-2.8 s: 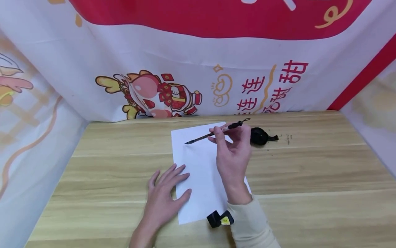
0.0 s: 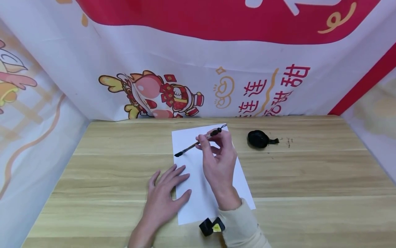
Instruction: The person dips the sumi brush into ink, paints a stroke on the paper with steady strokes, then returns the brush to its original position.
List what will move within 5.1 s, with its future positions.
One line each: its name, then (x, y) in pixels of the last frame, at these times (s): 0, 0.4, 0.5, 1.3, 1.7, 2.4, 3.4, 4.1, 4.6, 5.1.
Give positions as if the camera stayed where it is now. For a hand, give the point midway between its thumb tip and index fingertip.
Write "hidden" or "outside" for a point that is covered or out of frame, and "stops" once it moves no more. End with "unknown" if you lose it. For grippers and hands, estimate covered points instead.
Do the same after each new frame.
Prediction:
sumi brush with brown handle: (199, 142) (199, 141) (200, 142) (201, 142) (201, 142) (199, 143) (201, 144) (210, 140) (216, 139) (220, 138)
right hand: (201, 134) (201, 134) (202, 135) (203, 134) (203, 134) (198, 136) (200, 137) (208, 133) (216, 131) (220, 130)

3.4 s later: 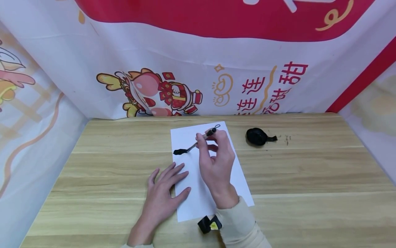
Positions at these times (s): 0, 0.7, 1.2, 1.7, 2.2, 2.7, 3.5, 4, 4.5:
sumi brush with brown handle: (199, 141) (208, 138) (215, 136) (218, 136) (223, 135) (228, 134) (233, 133) (235, 132) (239, 132)
right hand: (199, 134) (207, 131) (215, 128) (218, 128) (224, 127) (229, 125) (233, 125) (237, 124) (240, 124)

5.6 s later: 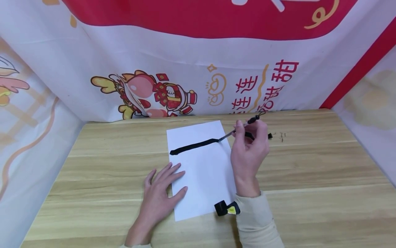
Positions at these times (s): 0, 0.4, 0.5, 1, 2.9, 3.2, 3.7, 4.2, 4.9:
sumi brush with brown handle: (238, 130) (238, 130) (239, 130) (240, 130) (242, 130) (242, 129) (243, 130) (243, 130) (247, 128)
right hand: (239, 121) (240, 122) (240, 122) (241, 121) (243, 120) (243, 120) (245, 120) (245, 120) (250, 120)

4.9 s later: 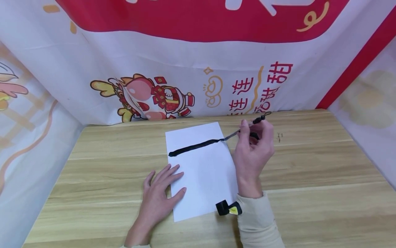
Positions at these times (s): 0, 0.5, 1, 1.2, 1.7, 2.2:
sumi brush with brown handle: (243, 129) (249, 127) (275, 126) (272, 136) (274, 150) (270, 165)
right hand: (245, 120) (257, 116) (272, 125) (270, 139) (271, 151) (264, 171)

